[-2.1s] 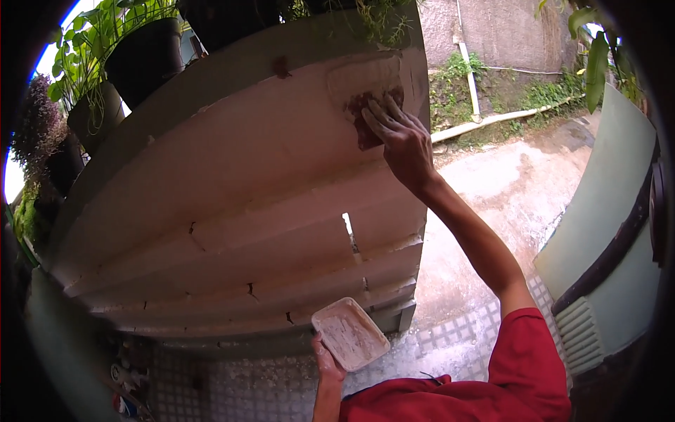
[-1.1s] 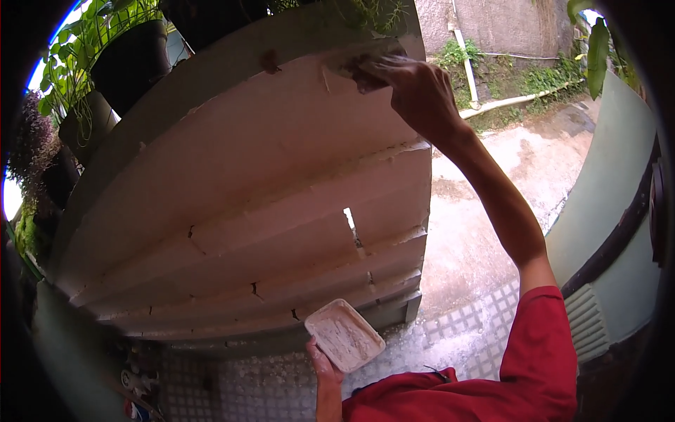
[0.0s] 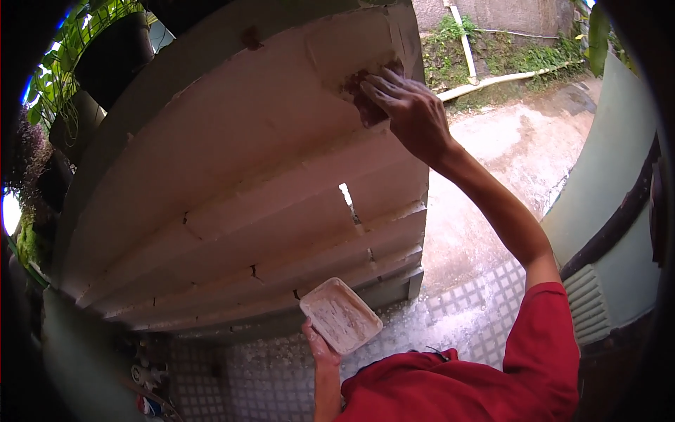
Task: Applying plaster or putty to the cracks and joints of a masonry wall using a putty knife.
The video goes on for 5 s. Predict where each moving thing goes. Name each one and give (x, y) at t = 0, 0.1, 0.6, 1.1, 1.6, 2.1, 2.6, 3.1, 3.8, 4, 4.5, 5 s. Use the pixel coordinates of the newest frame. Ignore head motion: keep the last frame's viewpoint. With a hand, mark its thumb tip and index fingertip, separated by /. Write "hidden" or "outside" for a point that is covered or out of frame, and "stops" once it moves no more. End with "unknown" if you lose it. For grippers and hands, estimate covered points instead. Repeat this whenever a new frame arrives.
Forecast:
reddish flat putty scraper: (372, 91) (375, 106) (413, 85) (408, 123) (377, 88) (401, 113) (408, 90) (420, 50) (334, 66) (303, 77) (281, 82) (296, 112)
white rectangular putty tray: (341, 315) (339, 318) (326, 320) (322, 315) (314, 317) (306, 321) (302, 321) (300, 322) (299, 324) (298, 322) (287, 328) (281, 329)
left hand: (305, 319)/(320, 304) (304, 322)/(318, 306) (292, 323)/(308, 307) (287, 315)/(303, 301) (280, 314)/(296, 300) (273, 319)/(289, 304) (269, 320)/(285, 307) (268, 322)/(284, 307) (266, 323)/(280, 309) (264, 323)/(279, 309) (255, 329)/(270, 314) (250, 331)/(263, 316)
right hand: (385, 104)/(370, 87) (386, 115)/(373, 98) (419, 87)/(412, 91) (428, 121)/(421, 119) (380, 68)/(378, 72) (401, 99)/(401, 101) (404, 75)/(404, 77) (412, 54)/(418, 62) (326, 74)/(320, 56) (309, 88)/(298, 68) (272, 91)/(274, 82) (307, 122)/(303, 109)

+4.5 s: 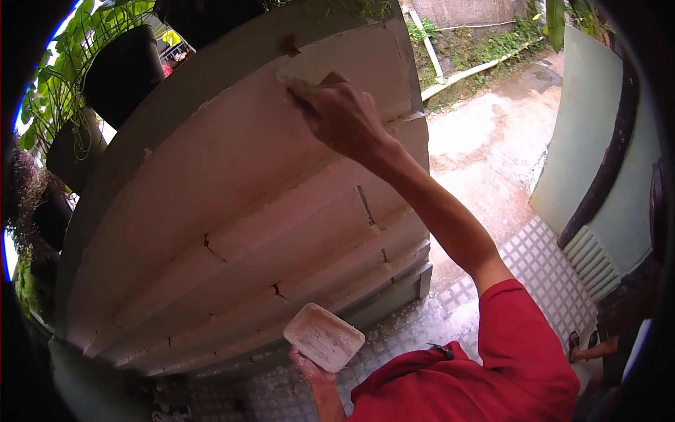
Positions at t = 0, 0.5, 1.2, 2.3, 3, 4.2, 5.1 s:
reddish flat putty scraper: (312, 87) (323, 116) (370, 86) (309, 88) (289, 129) (311, 70) (230, 125)
white rectangular putty tray: (324, 338) (317, 340) (323, 337) (314, 353) (307, 355) (300, 357) (296, 361)
left hand: (292, 346)/(303, 328) (287, 348)/(297, 330) (291, 347)/(301, 328) (284, 364)/(293, 346) (277, 365)/(286, 348) (271, 367)/(280, 350) (268, 373)/(275, 355)
right hand: (305, 95)/(304, 88) (335, 124)/(328, 113) (374, 93)/(375, 94) (321, 102)/(294, 89) (294, 140)/(272, 130) (318, 86)/(296, 72) (253, 139)/(221, 128)

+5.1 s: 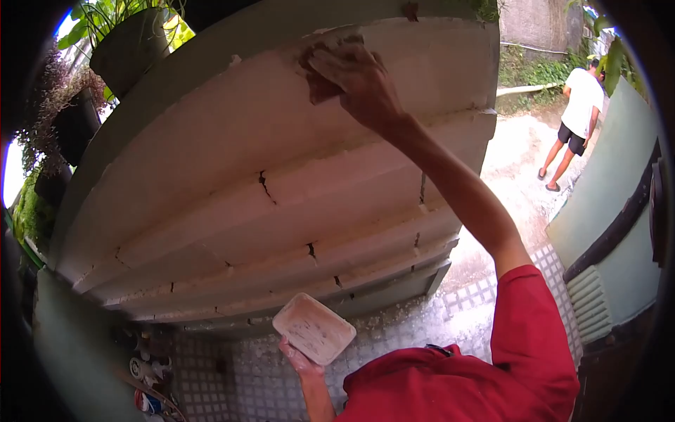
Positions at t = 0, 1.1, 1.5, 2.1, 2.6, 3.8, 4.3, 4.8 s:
reddish flat putty scraper: (327, 65) (438, 121) (421, 74) (404, 72) (418, 75) (416, 90) (450, 71) (448, 55)
white rectangular putty tray: (314, 329) (325, 328) (326, 331) (335, 328) (325, 337) (330, 329) (329, 335) (327, 335)
left hand: (282, 338)/(292, 320) (292, 331)/(305, 313) (294, 334)/(306, 316) (300, 333)/(312, 315) (291, 343)/(302, 323) (296, 333)/(306, 314) (295, 341)/(306, 321) (293, 342)/(304, 322)
right hand: (344, 86)/(319, 65) (442, 112)/(436, 114) (434, 61)/(424, 68) (412, 69)/(403, 77) (418, 86)/(418, 79) (416, 104)/(405, 85) (447, 82)/(446, 78) (444, 73)/(435, 47)

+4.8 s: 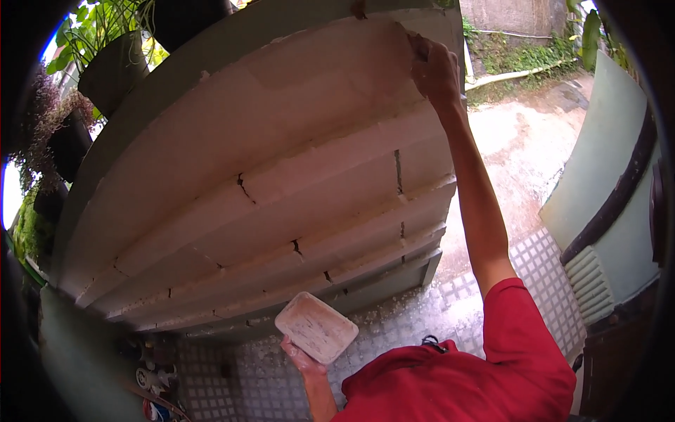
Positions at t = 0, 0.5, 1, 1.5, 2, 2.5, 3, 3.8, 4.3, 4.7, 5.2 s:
reddish flat putty scraper: (411, 44) (333, 55) (259, 82) (275, 81) (371, 84) (370, 84) (348, 85) (401, 122) (380, 107) (367, 89) (362, 99)
white rectangular putty tray: (316, 328) (313, 329) (308, 332) (303, 335) (307, 330) (316, 320) (320, 322) (328, 327) stops
right hand: (408, 62)/(397, 38) (344, 78)/(342, 66) (276, 105)/(265, 89) (289, 107)/(269, 84) (369, 100)/(356, 81) (366, 108)/(356, 91) (348, 108)/(335, 90) (421, 107)/(414, 109) (382, 88)/(367, 95) (367, 73)/(355, 81) (371, 88)/(358, 102)

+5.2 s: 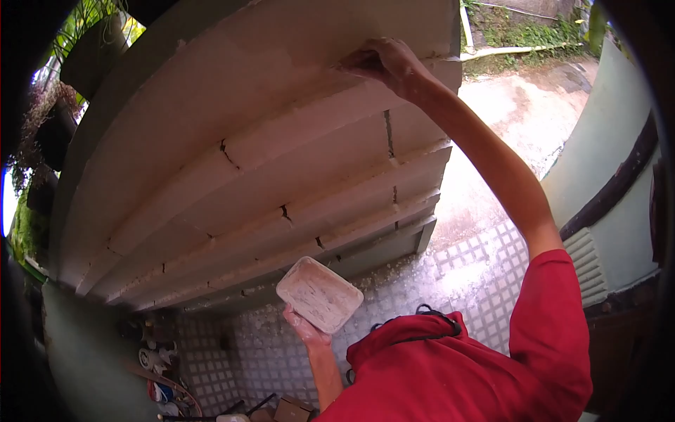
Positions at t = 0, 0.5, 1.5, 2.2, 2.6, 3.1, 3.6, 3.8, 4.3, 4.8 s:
reddish flat putty scraper: (356, 61) (425, 38) (286, 59) (304, 72) (302, 82) (302, 91) (327, 36) (271, 76) (304, 85) (312, 94)
white rectangular putty tray: (320, 295) (314, 295) (308, 291) (304, 294) (298, 298) (293, 301) (292, 306) stops
left hand: (288, 303)/(298, 283) (281, 304)/(291, 285) (275, 298)/(287, 280) (270, 300)/(284, 282) (267, 305)/(278, 288) (262, 309)/(273, 290) (260, 314)/(271, 296) stops
right hand: (366, 51)/(352, 64) (423, 42)/(424, 48) (301, 81)/(296, 74) (300, 90)/(281, 68) (296, 99)/(284, 72) (295, 101)/(281, 82) (340, 55)/(324, 41) (290, 92)/(278, 80) (290, 99)/(290, 87) (304, 105)/(293, 92)

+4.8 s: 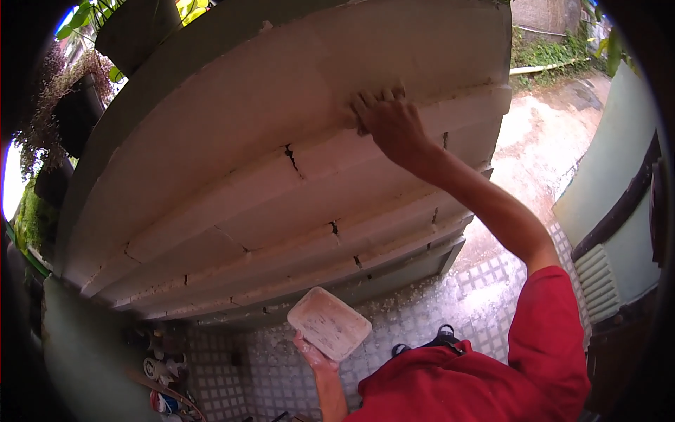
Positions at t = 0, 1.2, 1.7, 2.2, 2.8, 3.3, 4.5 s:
reddish flat putty scraper: (376, 105) (407, 63) (428, 51) (473, 53) (340, 83) (342, 41) (314, 42)
white rectangular putty tray: (330, 324) (326, 338) (331, 333) (345, 328) (358, 316) hidden (299, 346)
left hand: (296, 331)/(307, 312) (292, 349)/(301, 327) (297, 342)/(308, 320) (304, 340)/(317, 319) (323, 331)/(332, 308) unknown
right hand: (367, 117)/(357, 102) (398, 79)/(397, 75) (419, 67)/(412, 59) (452, 61)/(447, 53) (357, 97)/(345, 85) (354, 61)/(347, 56) (313, 74)/(300, 58)

